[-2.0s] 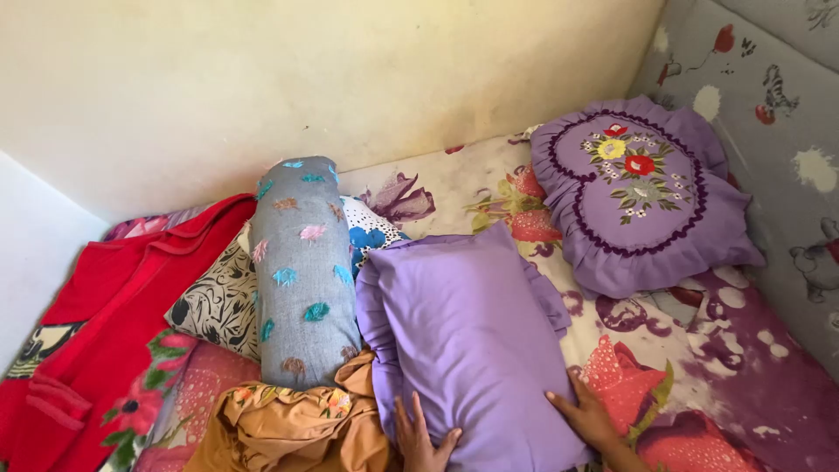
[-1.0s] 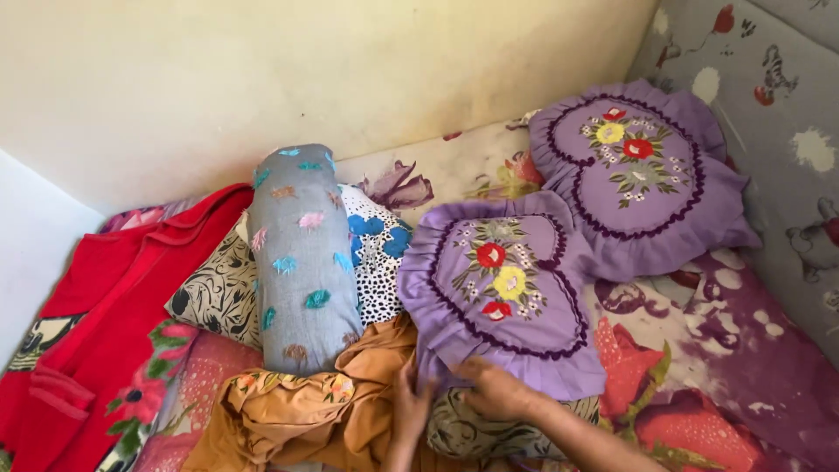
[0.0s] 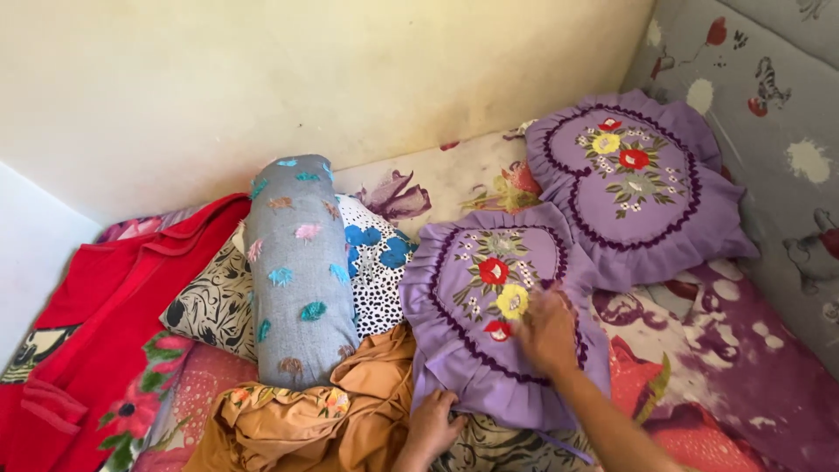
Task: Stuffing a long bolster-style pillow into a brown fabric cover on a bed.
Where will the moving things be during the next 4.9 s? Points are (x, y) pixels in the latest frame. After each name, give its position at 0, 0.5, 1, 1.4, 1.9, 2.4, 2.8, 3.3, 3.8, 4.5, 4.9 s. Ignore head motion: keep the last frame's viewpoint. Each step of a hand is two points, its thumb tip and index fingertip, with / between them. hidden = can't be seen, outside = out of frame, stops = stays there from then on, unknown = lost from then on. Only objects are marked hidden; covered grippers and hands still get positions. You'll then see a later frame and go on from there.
purple ruffled embroidered pillow: (502, 319) (503, 319) (497, 340) (488, 333) (515, 335) (516, 325) (526, 321) (533, 326) (503, 292) (468, 329) (468, 332)
left hand: (464, 421)/(457, 400) (465, 405)/(458, 406) (452, 469)/(441, 461) (460, 389)/(428, 370) (480, 417)/(454, 385) (488, 446)/(477, 434) (489, 443)/(480, 447) (527, 454)/(515, 447) (534, 392)/(506, 370) (502, 442)/(486, 415) (496, 440)/(496, 441)
right hand: (517, 326)/(535, 294) (511, 342)/(524, 307) (564, 345)/(599, 331) (538, 333)/(540, 324) (599, 356)/(611, 350) (612, 406)/(600, 410) (625, 364)/(614, 364) (643, 384)/(644, 381) (528, 336)/(521, 326) (579, 376)/(572, 341) (567, 376)/(571, 333)

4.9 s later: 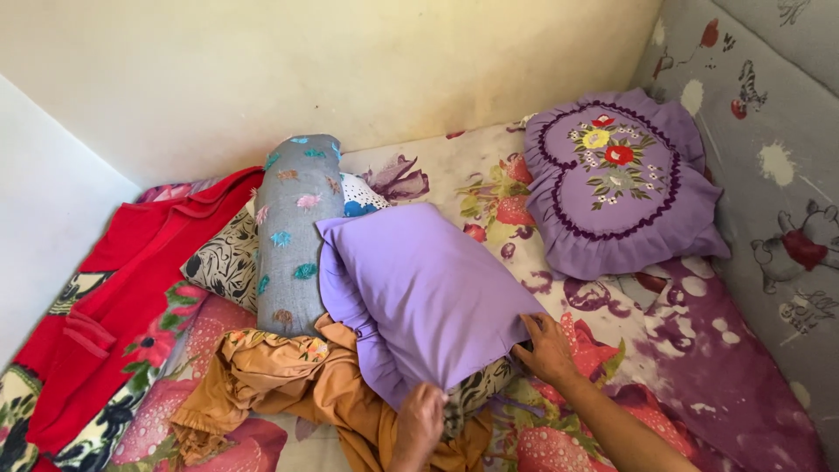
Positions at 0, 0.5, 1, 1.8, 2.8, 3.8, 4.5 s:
purple ruffled embroidered pillow: (427, 302) (431, 317) (446, 262) (497, 281) (492, 294) (489, 286) (407, 301)
left hand: (440, 397)/(439, 398) (436, 401)/(418, 394) (448, 313)/(422, 292) (470, 386)/(457, 352) (436, 398)/(429, 391) (497, 353)/(475, 320) (479, 418)/(487, 422)
right hand: (515, 349)/(524, 311) (560, 336)/(555, 321) (551, 321)/(536, 322) (587, 355)/(590, 346) (600, 375)/(603, 369) (567, 331)/(561, 330) (449, 354)/(442, 340)

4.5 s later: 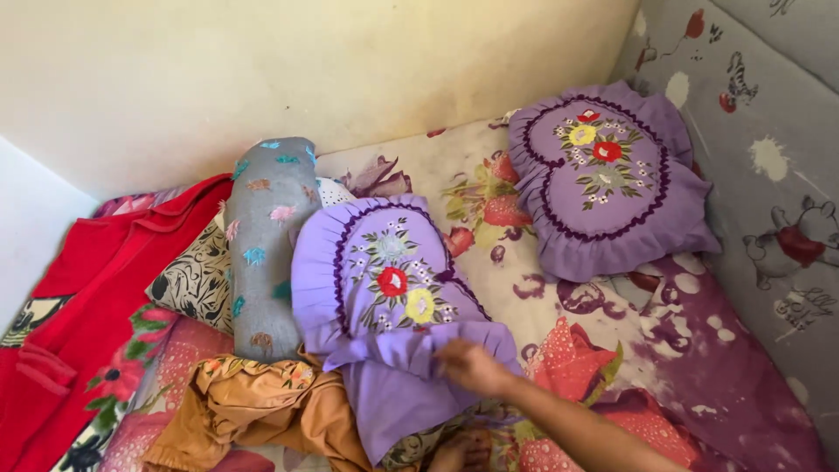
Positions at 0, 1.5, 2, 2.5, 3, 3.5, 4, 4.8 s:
purple ruffled embroidered pillow: (396, 315) (473, 279) (475, 287) (473, 287) (477, 289) (476, 281) (479, 268) (479, 279)
left hand: (475, 430)/(483, 433) (469, 391)/(451, 349) (439, 393)/(439, 383) (453, 338)/(431, 291) (456, 424)/(453, 417) (464, 358)/(467, 354) (454, 282)/(458, 281) (490, 339)/(477, 327)
right hand: (443, 369)/(436, 355) (565, 358)/(576, 328) (566, 354)/(572, 355) (553, 366)/(548, 302) (558, 424)/(546, 413) (573, 355)/(580, 351) (579, 336)/(577, 339) (494, 397)/(497, 393)

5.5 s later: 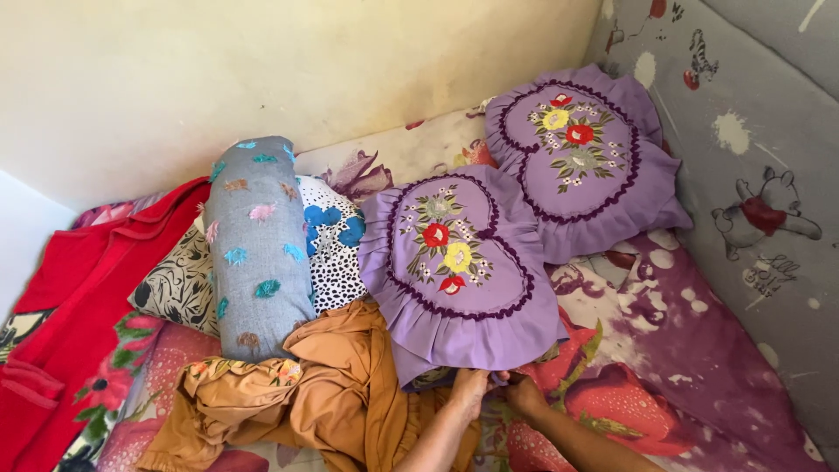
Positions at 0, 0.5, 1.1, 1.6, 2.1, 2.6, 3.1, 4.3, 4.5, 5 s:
purple ruffled embroidered pillow: (459, 269) (455, 265) (456, 266) (458, 267) (458, 264) (456, 267) (459, 265) (452, 254) stops
left hand: (495, 357)/(501, 361) (474, 355)/(473, 346) (489, 354)/(496, 342) (486, 363)/(490, 355) (488, 362)/(492, 359) (493, 364)/(490, 365) (495, 365)/(496, 357) (448, 322)/(442, 315) (460, 338)/(457, 333) (453, 355)/(451, 345)
right hand: (494, 387)/(489, 381) (509, 360)/(504, 364) (496, 356)/(501, 362) (502, 357)/(501, 360) (507, 361)/(494, 349) (506, 371)/(492, 351) (509, 373)/(511, 368) (502, 298)/(508, 300) (501, 308)/(504, 310) (512, 329)/(513, 334)

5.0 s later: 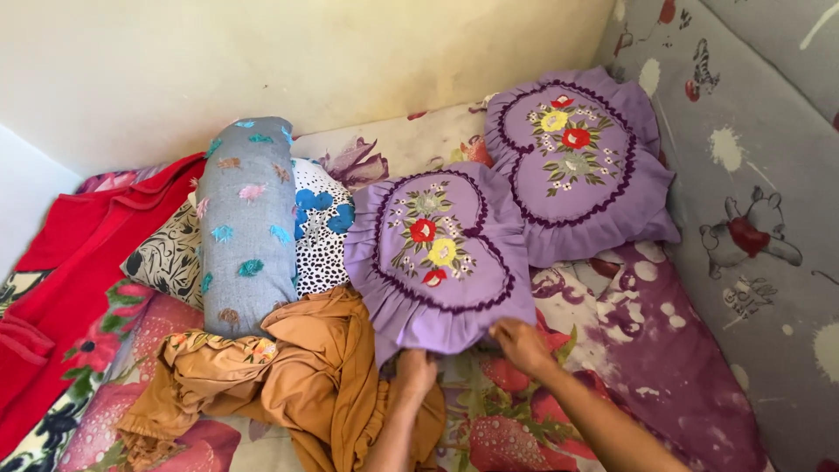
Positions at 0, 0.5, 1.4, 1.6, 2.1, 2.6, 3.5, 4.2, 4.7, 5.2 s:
left hand: (432, 353)/(431, 343) (457, 361)/(460, 356) (460, 359)/(460, 358) (462, 360)/(458, 355) (464, 368)/(467, 362) (463, 362)/(468, 358) (464, 356)/(459, 354) (456, 356)/(454, 351) (462, 352)/(460, 348) (467, 357)/(466, 347)
right hand: (491, 333)/(492, 337) (481, 364)/(485, 373) (466, 362)/(460, 355) (467, 356)/(464, 347) (465, 354)/(466, 345) (468, 364)/(465, 358) (471, 360)/(472, 352) (478, 355)/(473, 345) (469, 355)/(471, 348) (471, 359)/(472, 351)

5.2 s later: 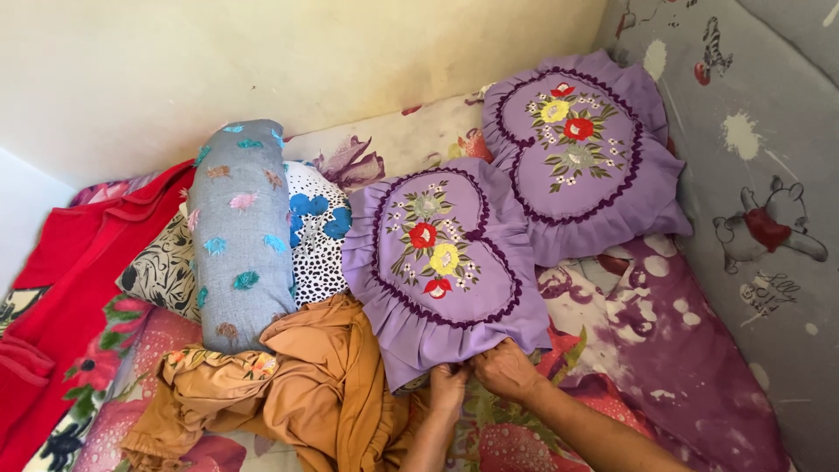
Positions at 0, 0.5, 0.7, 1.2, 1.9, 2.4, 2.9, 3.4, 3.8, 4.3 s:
left hand: (472, 362)/(471, 352) (469, 366)/(465, 362) (467, 367)/(468, 363) (448, 374)/(451, 368) (431, 358)/(428, 350) (398, 372)/(408, 374) (373, 362)/(381, 352) (401, 317)/(385, 308) (449, 342)/(416, 314) (449, 340)/(418, 311)
right hand: (476, 365)/(477, 357) (482, 367)/(480, 359) (481, 366)/(483, 358) (488, 367)/(495, 359) (492, 382)/(497, 379) (520, 338)/(544, 319) (515, 330)/(515, 305) (518, 292)/(539, 249) (478, 346)/(491, 304) (474, 345)/(488, 303)

